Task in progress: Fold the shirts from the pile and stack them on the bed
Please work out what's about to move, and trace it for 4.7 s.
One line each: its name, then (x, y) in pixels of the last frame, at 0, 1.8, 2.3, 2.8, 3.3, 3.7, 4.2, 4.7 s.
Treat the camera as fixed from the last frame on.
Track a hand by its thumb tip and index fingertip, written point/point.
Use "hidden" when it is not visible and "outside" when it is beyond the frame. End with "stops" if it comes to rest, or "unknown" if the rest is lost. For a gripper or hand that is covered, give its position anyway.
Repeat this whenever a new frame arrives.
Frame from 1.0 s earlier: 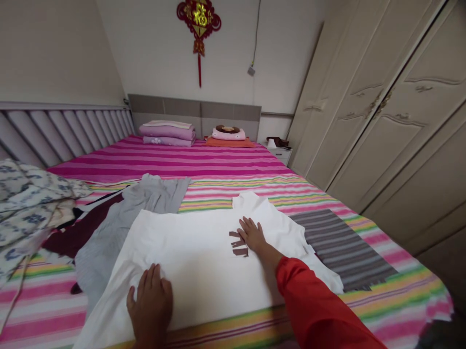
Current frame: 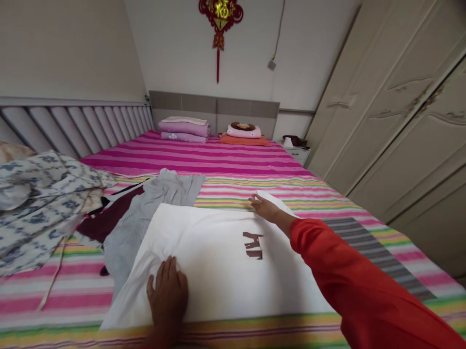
white T-shirt with dark print: (222, 260) (228, 265) (225, 274) (229, 275) (230, 269) (236, 271) (240, 269) (242, 272)
left hand: (177, 275)/(175, 257) (178, 212)/(176, 203) (144, 249)/(151, 246) (162, 220)/(147, 232) (149, 224)/(146, 232) (154, 233)/(147, 240) (145, 238)/(143, 237) (200, 234)/(202, 228)
right hand: (262, 215)/(253, 215) (312, 228)/(316, 233) (328, 268)/(334, 277) (306, 227)/(312, 237) unknown

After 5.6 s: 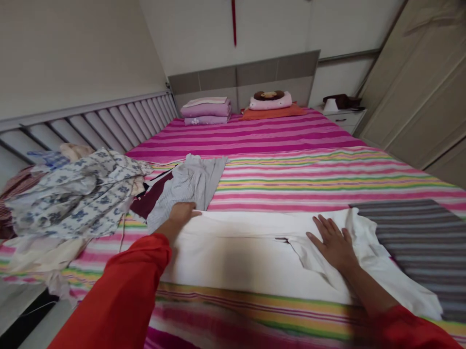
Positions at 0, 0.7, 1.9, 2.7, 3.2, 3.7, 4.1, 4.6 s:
white T-shirt with dark print: (273, 254) (249, 249) stops
left hand: (201, 213)/(194, 213) (216, 223)/(215, 212) (208, 258)/(204, 241) (216, 252)/(205, 236) (216, 250)/(206, 235) (216, 252)/(207, 235) (220, 243)/(207, 233) unknown
right hand: (309, 233)/(311, 218) (310, 228)/(311, 215) (337, 272)/(337, 251) (300, 250)/(293, 238) (284, 259)/(288, 237) (291, 286)/(298, 258) (310, 264)/(307, 249) (313, 233)/(323, 222)

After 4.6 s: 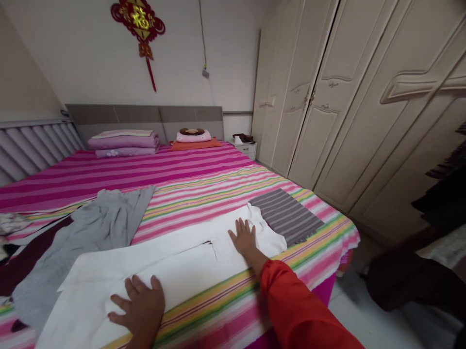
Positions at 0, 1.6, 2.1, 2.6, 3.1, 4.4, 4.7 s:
white T-shirt with dark print: (182, 264) (195, 262) (212, 255) (226, 249) (227, 248) (214, 256) (214, 256)
right hand: (230, 231)/(236, 221) (250, 256)/(257, 243) stops

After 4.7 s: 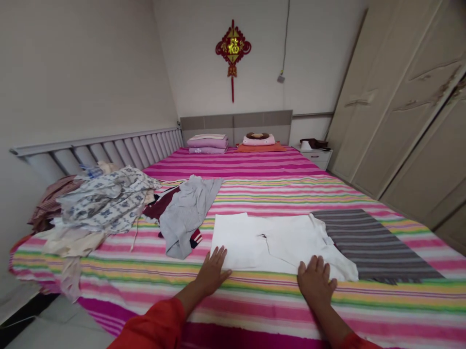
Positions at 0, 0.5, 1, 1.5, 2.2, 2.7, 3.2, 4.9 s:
white T-shirt with dark print: (277, 243) (277, 243) (277, 243) (277, 243) (264, 240) (262, 240) (259, 239) (248, 243)
left hand: (228, 270)/(226, 251) (229, 227)/(221, 221) (258, 247)/(257, 235) (256, 248)/(256, 235) (257, 249)/(257, 236) (258, 249)/(258, 236) (259, 249)/(258, 236) (253, 248)/(258, 240)
right hand: (304, 263)/(313, 257) (304, 263)/(314, 256) (304, 262)/(313, 255) (270, 247)/(273, 234) (323, 247)/(329, 245) unknown

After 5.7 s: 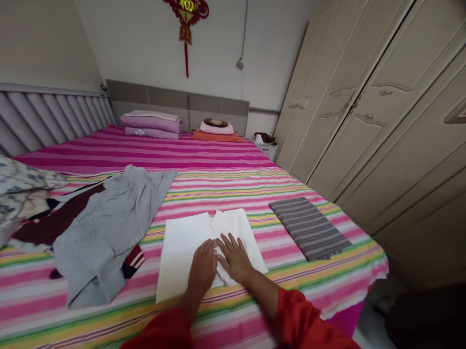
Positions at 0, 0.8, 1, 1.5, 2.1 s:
right hand: (217, 255)/(215, 240) (253, 245)/(254, 249) (256, 239)/(257, 238) (230, 220)/(233, 212) (250, 256)/(254, 248)

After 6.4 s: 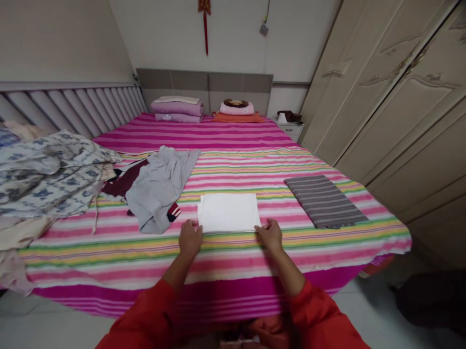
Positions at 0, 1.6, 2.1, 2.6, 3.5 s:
white T-shirt with dark print: (229, 212) (227, 213) (228, 214) (232, 230) (329, 190)
left hand: (200, 225)/(199, 224) (202, 226)/(200, 217) (217, 232)/(219, 233) (230, 233)/(227, 227) (222, 213)/(220, 208)
right hand: (254, 221)/(263, 215) (252, 224)/(255, 214) (251, 216)/(249, 215) (263, 240)/(249, 240) (336, 191)/(338, 182)

